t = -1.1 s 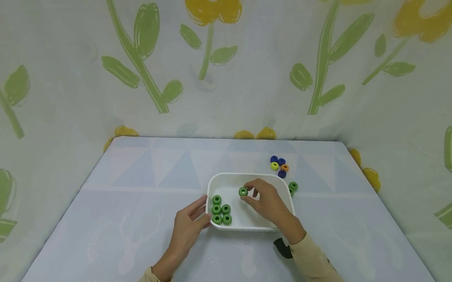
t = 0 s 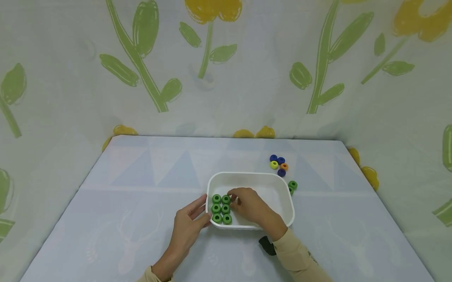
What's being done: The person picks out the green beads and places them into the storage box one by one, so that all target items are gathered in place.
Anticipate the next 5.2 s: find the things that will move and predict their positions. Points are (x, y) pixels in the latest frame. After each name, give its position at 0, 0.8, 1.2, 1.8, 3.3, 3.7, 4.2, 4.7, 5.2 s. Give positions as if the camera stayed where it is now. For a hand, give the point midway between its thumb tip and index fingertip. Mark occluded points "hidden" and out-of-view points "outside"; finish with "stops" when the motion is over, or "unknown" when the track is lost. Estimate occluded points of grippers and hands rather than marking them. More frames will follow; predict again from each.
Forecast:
green bead: (292, 185) (292, 185) (292, 185) (292, 185) (292, 183) (292, 182) (293, 179) (277, 175) (256, 181)
right hand: (228, 202) (262, 181) (297, 181) (299, 186) (292, 183) (292, 183) (292, 179) (278, 175) (255, 183)

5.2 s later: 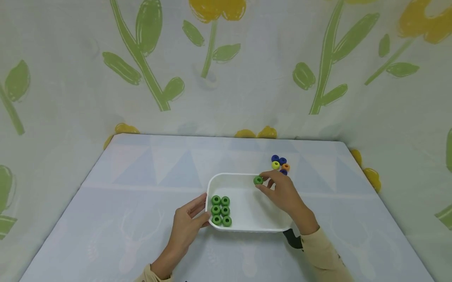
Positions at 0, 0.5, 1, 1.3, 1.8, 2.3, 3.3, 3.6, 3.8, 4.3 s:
green bead: (258, 181) (237, 197) (229, 193) (225, 192) (218, 192) stops
right hand: (257, 184) (236, 199) (229, 196) (226, 193) (219, 194) (246, 185) (292, 190) stops

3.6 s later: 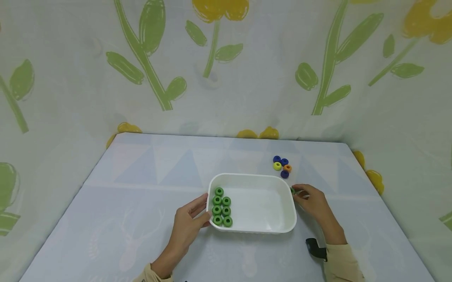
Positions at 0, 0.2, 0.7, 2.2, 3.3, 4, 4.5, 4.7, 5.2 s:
green bead: (293, 191) (293, 191) (293, 191) (258, 199) (234, 195) (230, 193) stops
right hand: (292, 193) (292, 192) (292, 191) (257, 202) (235, 195) (231, 194) (234, 193) (244, 189) (294, 185)

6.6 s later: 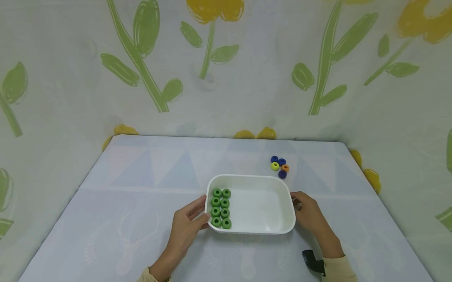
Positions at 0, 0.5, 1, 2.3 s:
green bead: hidden hidden (307, 195) (242, 212)
right hand: (287, 203) (288, 203) (304, 196) (238, 217)

